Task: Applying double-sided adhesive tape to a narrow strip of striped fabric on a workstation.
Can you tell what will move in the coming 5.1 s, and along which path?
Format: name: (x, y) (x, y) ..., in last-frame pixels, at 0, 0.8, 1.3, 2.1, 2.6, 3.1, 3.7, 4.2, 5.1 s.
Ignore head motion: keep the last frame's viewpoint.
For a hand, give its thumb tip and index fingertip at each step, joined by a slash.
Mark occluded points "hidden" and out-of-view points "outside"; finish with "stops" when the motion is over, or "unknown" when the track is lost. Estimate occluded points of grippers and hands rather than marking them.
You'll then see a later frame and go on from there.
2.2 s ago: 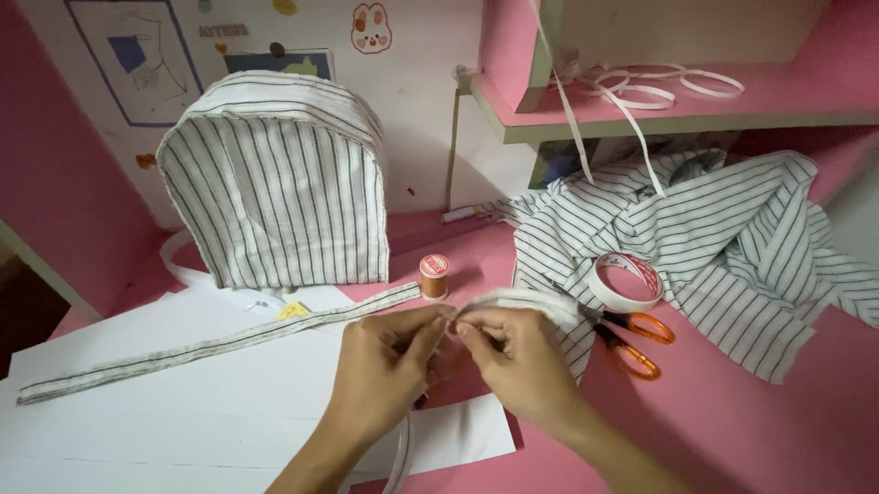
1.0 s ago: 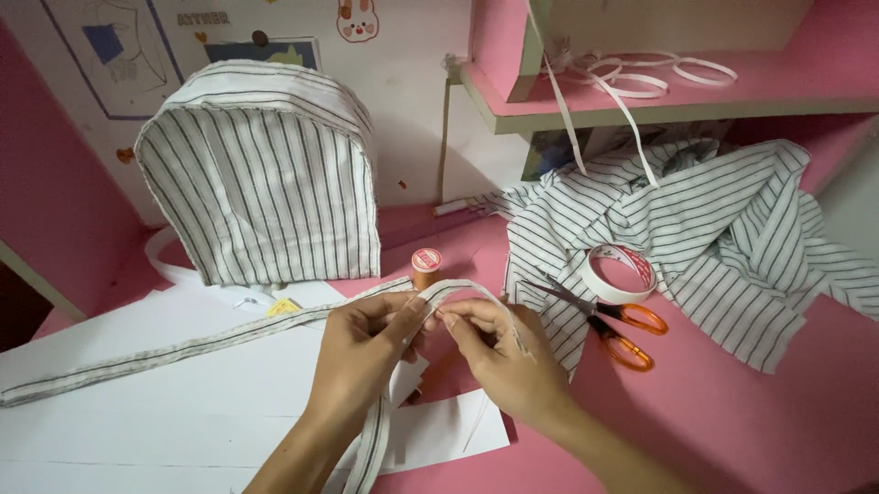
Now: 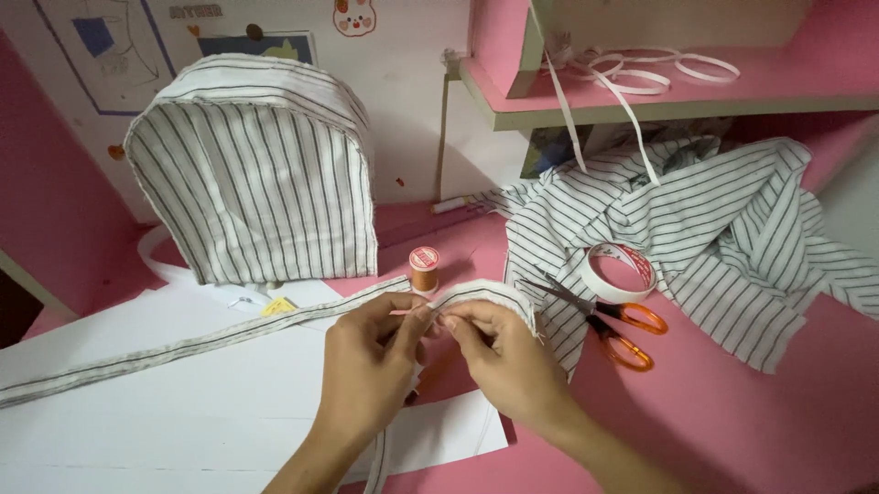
narrow striped fabric strip: (430, 307) (426, 300) (431, 315) (416, 318) (408, 311) (384, 298) (386, 328) (375, 365) (335, 299)
left hand: (426, 308)/(437, 326) (424, 303)/(429, 319) (449, 341)/(430, 269) (422, 320)/(438, 316) (423, 306)/(431, 311) (400, 288)/(404, 301) (387, 342)/(402, 346) (400, 387)/(391, 401) (352, 290)/(363, 303)
right hand: (452, 318)/(434, 318) (458, 304)/(452, 307) (459, 295)/(459, 296) (465, 291)/(449, 309) (424, 346)/(426, 315) (452, 316)/(451, 329) (473, 326)/(458, 294) (479, 286)/(477, 266) (486, 296)/(490, 313)

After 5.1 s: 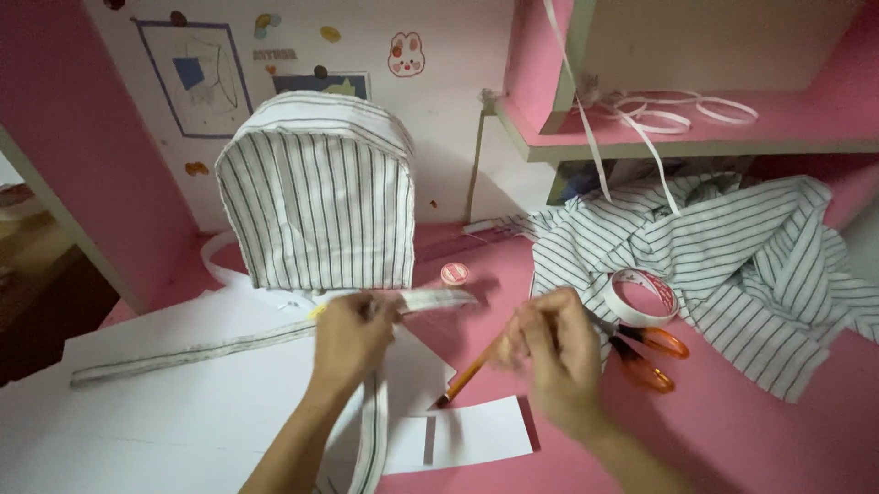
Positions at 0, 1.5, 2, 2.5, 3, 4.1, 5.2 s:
narrow striped fabric strip: (378, 309) (303, 257) (309, 262) (409, 305) (432, 314) (442, 322) (479, 322)
left hand: (394, 302)/(403, 314) (301, 257)/(307, 259) (322, 253)/(329, 253) (442, 303)/(434, 292) (453, 310)/(462, 311) (455, 318)/(462, 323) (452, 336)/(484, 321)
right hand: (523, 311)/(526, 326) (658, 258)/(662, 272) (680, 269)/(682, 290) (539, 283)/(545, 254) (486, 330)/(475, 323) (489, 333)/(474, 319) (486, 319)/(483, 336)

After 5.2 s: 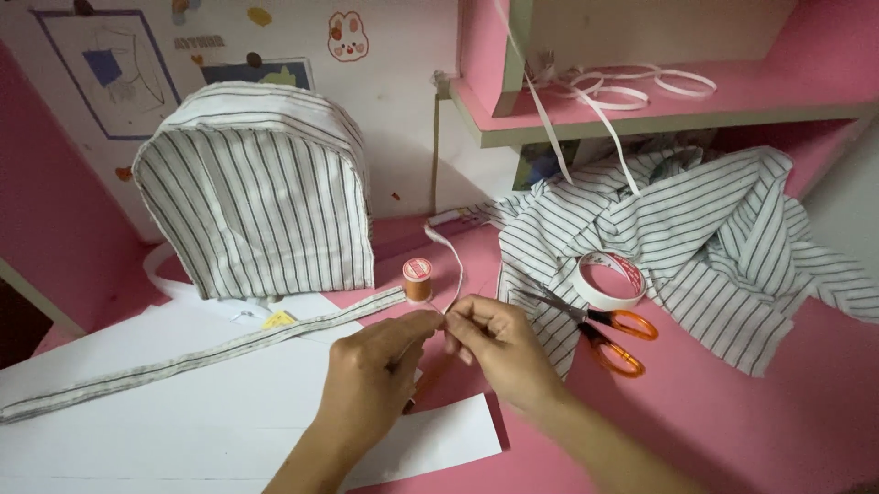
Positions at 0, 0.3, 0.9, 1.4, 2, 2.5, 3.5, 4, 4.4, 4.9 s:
narrow striped fabric strip: (437, 324) (424, 311) (410, 350) (311, 295) (377, 303) (405, 324) (276, 300) (377, 322) (416, 346) (410, 310)
left hand: (410, 341)/(441, 323) (402, 330)/(421, 316) (411, 349)/(428, 367) (322, 297)/(333, 283) (390, 304)/(407, 290) (421, 331)/(438, 299) (270, 267)/(267, 239) (396, 329)/(401, 312) (412, 303)/(396, 384) (412, 315)/(426, 342)
right hand: (446, 320)/(442, 338) (477, 302)/(474, 292) (497, 272)/(509, 283) (566, 238)/(558, 245) (453, 310)/(445, 305) (483, 300)/(471, 292) (563, 257)/(573, 251) (461, 311)/(462, 313) (436, 328)/(430, 339) (467, 299)/(454, 297)

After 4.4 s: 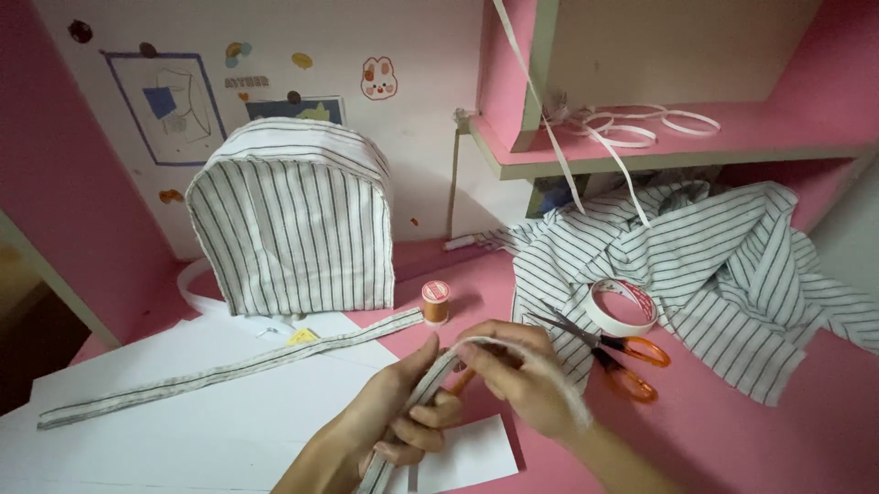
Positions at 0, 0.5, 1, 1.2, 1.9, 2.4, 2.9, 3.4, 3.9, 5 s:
narrow striped fabric strip: (439, 368) (434, 332) (418, 332) (411, 341) (451, 343) (444, 354) (426, 362) (441, 365) (412, 330) (417, 334)
left hand: (436, 326)/(419, 404) (436, 337)/(449, 364) (425, 328)/(432, 347) (420, 340)/(431, 320) (446, 353)/(452, 341) (456, 351)/(468, 362) (429, 334)/(439, 335) (445, 356)/(452, 350) (421, 332)/(416, 331) (422, 342)/(419, 339)
right hand: (459, 351)/(453, 361) (487, 323)/(474, 321) (472, 350)/(462, 344) (474, 351)/(460, 350) (454, 358)/(451, 356) (454, 386)/(448, 398) (434, 380)/(464, 406) (461, 345)/(450, 357) (488, 347)/(466, 342) (467, 345)/(469, 380)

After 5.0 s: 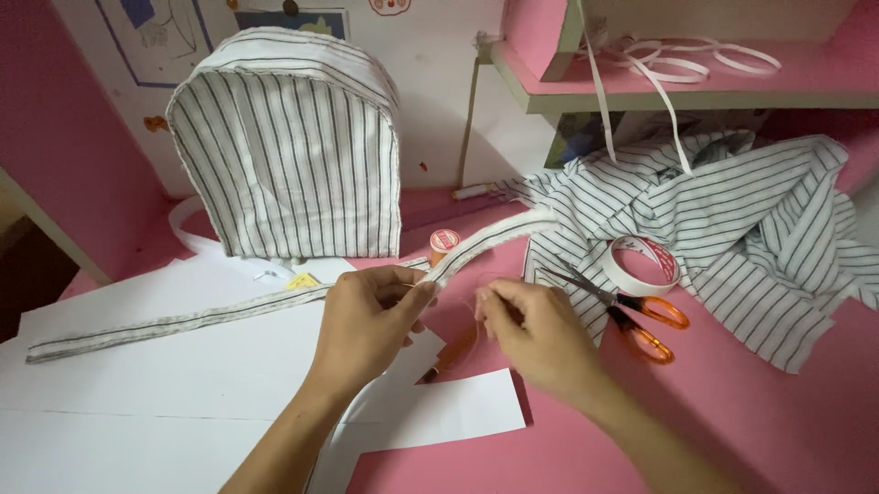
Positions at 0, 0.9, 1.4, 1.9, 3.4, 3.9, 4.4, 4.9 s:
narrow striped fabric strip: (426, 280) (431, 284) (432, 281) (439, 287) (443, 331) (435, 289) (450, 323) (355, 271)
sewing needle with thread: (477, 292) (459, 291) (454, 291) (453, 297) hidden hidden hidden hidden
left hand: (431, 288)/(428, 285) (439, 287)/(441, 281) (442, 286)/(441, 281) (438, 286)/(451, 290) (462, 302)/(464, 301) (449, 292)/(450, 293) (459, 320)/(469, 334) (376, 256)/(378, 262)
right hand: (479, 294)/(479, 329) (476, 302)/(455, 302) (474, 303)/(455, 293) (468, 309)/(450, 295) (474, 297)/(458, 277) (472, 286)/(477, 265) (475, 311)/(467, 316) (510, 274)/(502, 278)

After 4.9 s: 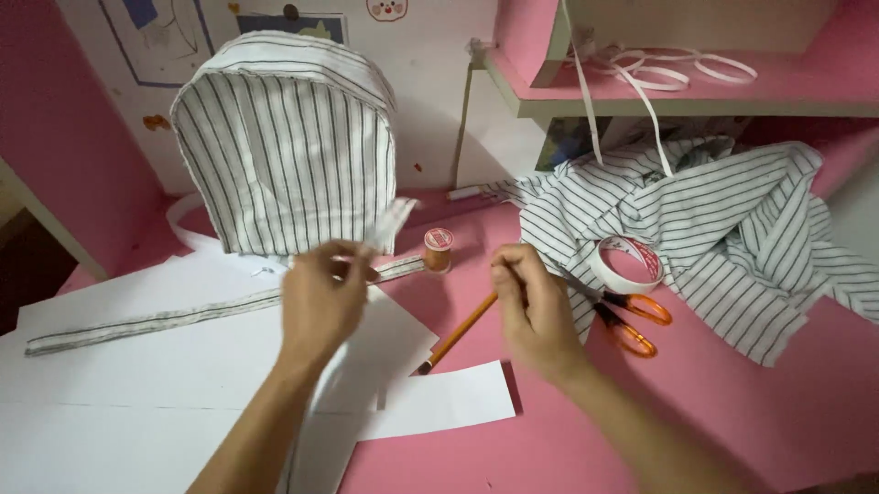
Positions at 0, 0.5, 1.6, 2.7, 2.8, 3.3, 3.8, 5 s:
narrow striped fabric strip: (350, 268) (343, 252) (294, 225) (408, 296) (406, 295) (406, 296) (411, 295) (450, 286)
left hand: (371, 253)/(373, 259) (344, 244)/(355, 231) (302, 224)/(306, 223) (429, 296)/(444, 293) (432, 296)/(441, 293) (435, 295)/(446, 289) (442, 292)/(437, 292) (435, 294)/(453, 284)
right hand: (500, 270)/(492, 275) (512, 253)/(518, 248) (631, 220)/(632, 224) (460, 300)/(452, 291) (461, 300)/(450, 291) (462, 298)/(448, 291) (462, 300)/(450, 293) (465, 292)/(461, 305)

